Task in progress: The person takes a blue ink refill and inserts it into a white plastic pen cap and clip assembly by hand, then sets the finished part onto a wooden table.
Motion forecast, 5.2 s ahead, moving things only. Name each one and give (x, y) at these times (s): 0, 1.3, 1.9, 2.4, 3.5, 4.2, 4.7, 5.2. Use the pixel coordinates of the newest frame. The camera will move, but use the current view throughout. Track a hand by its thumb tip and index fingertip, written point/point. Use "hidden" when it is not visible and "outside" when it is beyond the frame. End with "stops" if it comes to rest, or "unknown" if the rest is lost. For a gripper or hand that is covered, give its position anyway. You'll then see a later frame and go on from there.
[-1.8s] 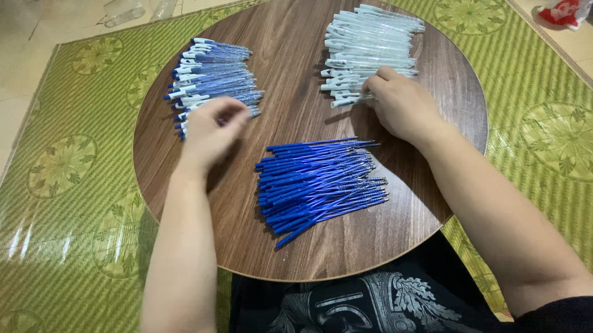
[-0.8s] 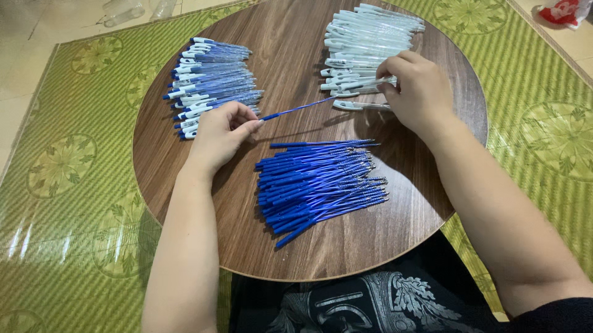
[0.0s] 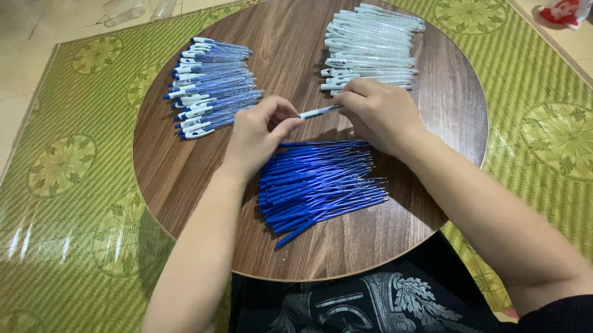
blue ink refill: (328, 109) (201, 95) hidden hidden hidden hidden hidden hidden
clear pen barrel with white clip: (335, 107) (204, 94) hidden hidden hidden hidden hidden hidden
blue ink refill: (322, 143) (322, 143) (322, 143) (325, 142) (298, 108) (305, 112) (329, 118) (329, 112)
clear pen barrel with white clip: (368, 106) (368, 106) (367, 105) (365, 101) (367, 94) (368, 100) (333, 118) (332, 112)
left hand: (299, 120)/(298, 114) (153, 93)/(164, 102) (179, 96)/(177, 95) (281, 141)/(282, 140) (258, 120)/(258, 120) (264, 121)/(262, 123) (304, 109)/(304, 107) (290, 96)/(302, 104)
right hand: (341, 105)/(339, 103) (358, 90)/(352, 69) (366, 112)/(362, 100) (374, 108)/(368, 100) (379, 96)/(367, 89) (370, 99)/(356, 96) (330, 113)/(331, 111) (327, 106)/(329, 105)

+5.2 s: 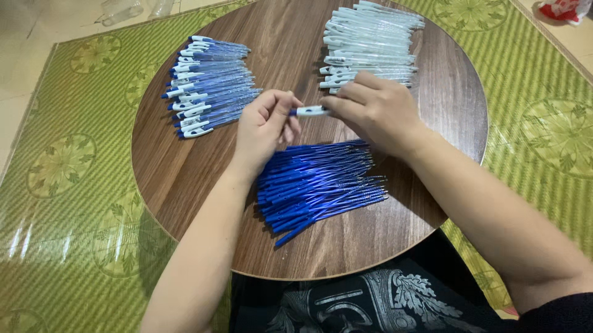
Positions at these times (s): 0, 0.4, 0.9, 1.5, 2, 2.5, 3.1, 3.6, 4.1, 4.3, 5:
blue ink refill: (328, 110) (328, 108) (265, 83) (209, 96) hidden hidden hidden hidden hidden hidden hidden
clear pen barrel with white clip: (331, 110) (331, 108) (270, 83) (213, 96) hidden hidden hidden hidden hidden hidden hidden
blue ink refill: hidden hidden hidden hidden (328, 143) (328, 142) (295, 97) (311, 107) (325, 99) (330, 104) (232, 90)
clear pen barrel with white clip: hidden hidden hidden hidden (360, 94) (360, 91) (359, 80) (355, 92) (332, 100) (334, 104) (235, 90)
left hand: (288, 94)/(301, 102) (298, 96)/(298, 107) (215, 74)/(228, 93) (159, 89)/(168, 104) (265, 124)/(264, 125) (294, 149)/(288, 148) (265, 112)/(260, 119) (281, 118)/(271, 123) (280, 93)/(284, 91) (298, 104)/(300, 107) (185, 80)/(190, 89)
right hand: (326, 104)/(328, 103) (324, 107)/(328, 104) (338, 101)/(339, 76) (367, 97)/(362, 72) (370, 100)/(368, 89) (367, 97)/(364, 88) (379, 78)/(375, 73) (357, 87)/(357, 88) (336, 100)/(331, 94) (334, 102)/(336, 99) (358, 83)/(356, 65)

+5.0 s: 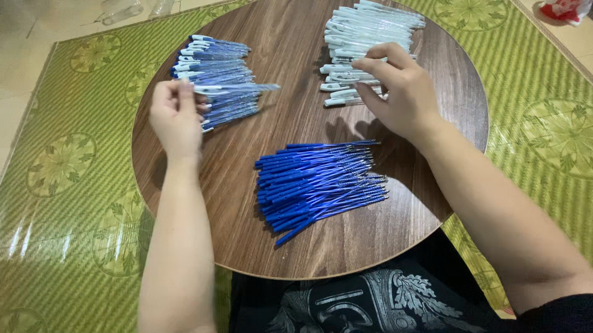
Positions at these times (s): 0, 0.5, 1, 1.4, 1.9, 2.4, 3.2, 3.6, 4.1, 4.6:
blue ink refill: (232, 89) (210, 94) hidden hidden hidden hidden hidden hidden hidden hidden
clear pen barrel with white clip: (235, 89) (213, 94) hidden hidden hidden hidden hidden hidden hidden hidden
blue ink refill: (332, 143) (332, 143) (332, 143) (332, 137) (291, 97) (295, 98) (325, 108) (326, 106) (219, 87) hidden
clear pen barrel with white clip: (358, 100) (358, 100) (358, 100) (361, 102) (360, 84) (363, 84) (330, 106) (330, 106) (223, 86) hidden
left hand: (185, 79)/(190, 88) (162, 90)/(166, 98) (284, 137)/(284, 133) (292, 140)/(287, 136) (256, 111)/(249, 113) (259, 112)/(251, 114) (301, 111)/(295, 109) (295, 102)/(296, 101) (171, 83)/(178, 90) (171, 109)/(177, 117)
right hand: (358, 82)/(356, 64) (363, 83)/(360, 79) (365, 108)/(366, 99) (366, 108)/(369, 98) (381, 81)/(374, 77) (380, 85)/(370, 83) (329, 103)/(328, 102) (327, 106)/(329, 101) (353, 84)/(352, 70) (375, 101)/(365, 95)

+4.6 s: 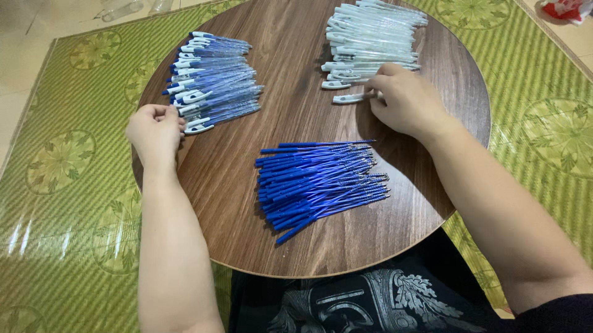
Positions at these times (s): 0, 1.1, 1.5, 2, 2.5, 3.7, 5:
blue ink refill: (325, 143) (322, 118) (302, 94) (317, 105) (331, 93) (328, 104) (328, 106)
clear pen barrel with white clip: (365, 95) (362, 83) (365, 78) (360, 92) (339, 93) (331, 103) (331, 106)
left hand: (171, 105)/(178, 113) (286, 127)/(281, 126) (266, 108)/(259, 113) (281, 114)/(275, 113) (288, 91)/(289, 88) (294, 94)/(291, 133) (295, 92)/(295, 130)
right hand: (377, 99)/(367, 93) (382, 87)/(378, 81) (386, 79)/(381, 72) (366, 95)/(359, 90) (340, 94)/(337, 90) (341, 96)/(334, 96) (332, 99)/(334, 99)

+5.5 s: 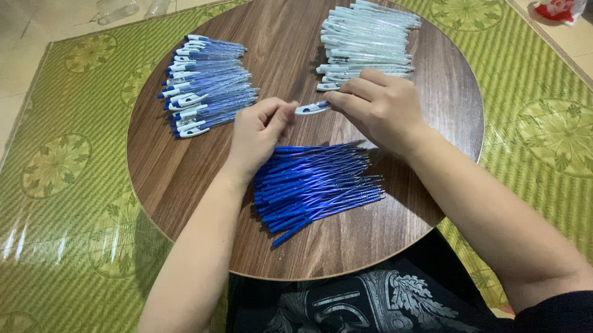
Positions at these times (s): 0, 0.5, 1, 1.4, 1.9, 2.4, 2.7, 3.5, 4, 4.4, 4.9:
blue ink refill: (326, 105) (326, 103) (205, 97) hidden hidden hidden hidden hidden hidden hidden hidden
clear pen barrel with white clip: (330, 105) (330, 103) (209, 96) hidden hidden hidden hidden hidden hidden hidden hidden
blue ink refill: hidden hidden (306, 148) (306, 148) (309, 148) (292, 130) (296, 135) (297, 124) (301, 114) (322, 103) (324, 101)
clear pen barrel with white clip: hidden hidden (354, 86) (354, 95) (352, 97) (364, 85) (366, 85) (365, 95) (358, 93) (331, 101) (328, 101)
left hand: (298, 101)/(299, 123) (295, 101)/(294, 102) (153, 93)/(162, 103) (169, 106)/(170, 112) (272, 153)/(271, 147) (270, 139)/(265, 136) (265, 141)/(260, 140) (261, 136)/(254, 137) (263, 126)/(258, 126) (288, 105)/(281, 100) (287, 103)/(296, 87)
right hand: (328, 99)/(328, 97) (325, 102)/(325, 93) (377, 87)/(370, 65) (376, 104)/(374, 88) (375, 91)/(371, 87) (372, 86)/(376, 78) (376, 85)/(377, 79) (379, 90)/(376, 86) (368, 91)/(370, 88) (338, 98)/(339, 98) (331, 101)/(330, 96)

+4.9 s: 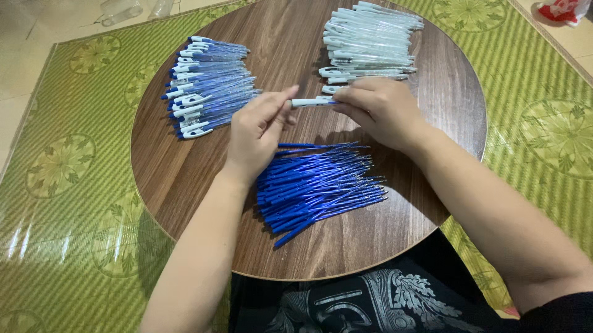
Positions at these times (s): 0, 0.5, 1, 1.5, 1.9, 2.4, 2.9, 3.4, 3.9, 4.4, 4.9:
blue ink refill: (326, 102) (326, 105) (199, 80) (196, 70) (206, 81) hidden hidden hidden hidden hidden hidden
clear pen barrel with white clip: (331, 102) (330, 104) (202, 79) (199, 68) (209, 80) hidden hidden hidden hidden hidden hidden
blue ink refill: (323, 146) (323, 146) (323, 146) (323, 146) (323, 146) (323, 146) (323, 146) (319, 136) (292, 98) (296, 101) (322, 105)
clear pen barrel with white clip: (352, 99) (352, 99) (352, 99) (352, 99) (352, 99) (352, 99) (355, 102) (360, 89) (362, 82) (360, 85) (332, 101)
left hand: (290, 104)/(299, 88) (287, 97)/(294, 129) (151, 89)/(175, 109) (153, 86)/(169, 101) (161, 84)/(174, 106) (152, 86)/(155, 98) (286, 145)/(287, 137) (284, 134)/(282, 130) (254, 108)/(247, 110) (258, 110)/(251, 113) (290, 113)/(284, 109)
right hand: (334, 102)/(332, 97) (334, 101)/(334, 97) (362, 87)/(360, 76) (365, 88)/(362, 82) (365, 89)/(361, 83) (366, 89)/(362, 85) (370, 109)/(369, 100) (378, 90)/(373, 81) (374, 79)/(376, 74) (370, 84)/(370, 79) (342, 101)/(337, 102)

